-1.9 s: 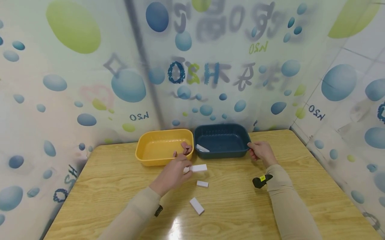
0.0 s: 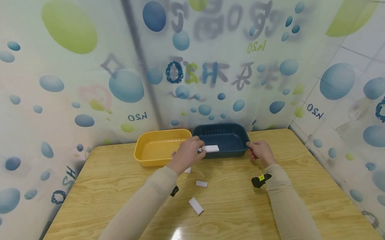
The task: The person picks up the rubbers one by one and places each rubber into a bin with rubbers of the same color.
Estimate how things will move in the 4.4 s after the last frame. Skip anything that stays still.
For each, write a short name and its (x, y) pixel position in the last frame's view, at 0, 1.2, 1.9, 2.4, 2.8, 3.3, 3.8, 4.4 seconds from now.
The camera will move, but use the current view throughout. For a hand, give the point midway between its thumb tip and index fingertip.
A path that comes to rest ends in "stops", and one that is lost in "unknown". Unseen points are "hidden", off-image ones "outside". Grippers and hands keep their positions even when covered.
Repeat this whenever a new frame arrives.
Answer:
left hand: (202, 150) (203, 149) (203, 146) (199, 148) (196, 153) (191, 158) (184, 167) (178, 170)

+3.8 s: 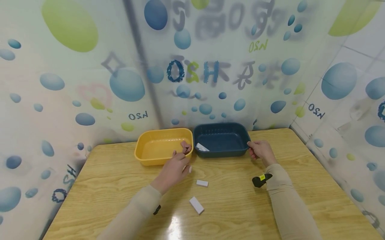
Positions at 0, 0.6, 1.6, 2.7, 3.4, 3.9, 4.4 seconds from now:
white rectangular eraser: (189, 169) (189, 169) (185, 169) (185, 169) (185, 169) (189, 166) (195, 161)
left hand: (185, 166) (179, 169) (175, 169) (174, 171) (176, 173) (180, 170) (185, 164)

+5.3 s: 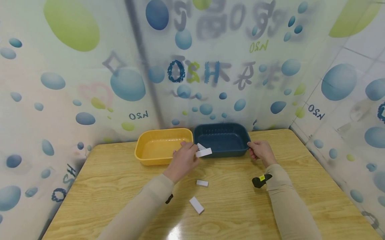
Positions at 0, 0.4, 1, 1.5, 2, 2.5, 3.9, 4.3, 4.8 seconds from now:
white rectangular eraser: (204, 153) (207, 151) (209, 148) (210, 147) (211, 146) (211, 146) (207, 149) stops
left hand: (193, 156) (196, 154) (200, 153) (201, 151) (203, 150) (204, 148) (198, 157) (196, 163) (194, 171)

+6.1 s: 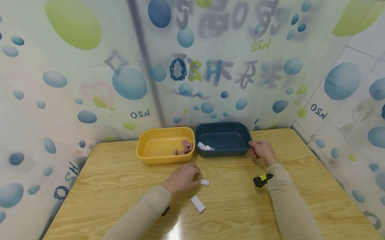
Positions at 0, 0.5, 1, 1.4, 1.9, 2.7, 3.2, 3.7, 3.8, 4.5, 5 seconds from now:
small white eraser: (204, 182) (204, 182) (204, 182) (205, 179) (207, 175) (211, 166) (213, 161) (214, 156) (214, 156) (215, 152) (214, 148)
left hand: (197, 180) (196, 182) (195, 183) (197, 181) (199, 176) (203, 167) (205, 162) (207, 158) (207, 157) (208, 153) (207, 151)

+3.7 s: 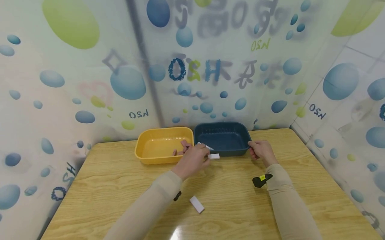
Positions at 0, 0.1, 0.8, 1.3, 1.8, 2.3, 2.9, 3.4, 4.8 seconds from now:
small white eraser: (214, 157) (214, 156) (214, 152) (213, 148) stops
left hand: (206, 158) (206, 157) (207, 154) (206, 152) (206, 150) (206, 148) (204, 151) (201, 157) (190, 181)

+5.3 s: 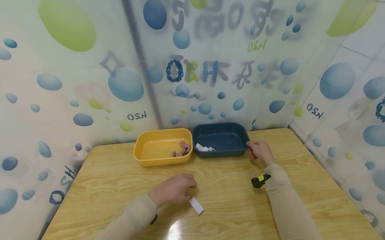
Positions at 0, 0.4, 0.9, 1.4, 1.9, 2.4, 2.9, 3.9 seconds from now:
white rectangular eraser: (196, 206) (196, 206) (196, 206) (199, 199) (202, 192) (205, 184) (209, 175) (213, 156)
left hand: (189, 194) (189, 201) (189, 201) (191, 199) (193, 193) (199, 185) (203, 175) (208, 157)

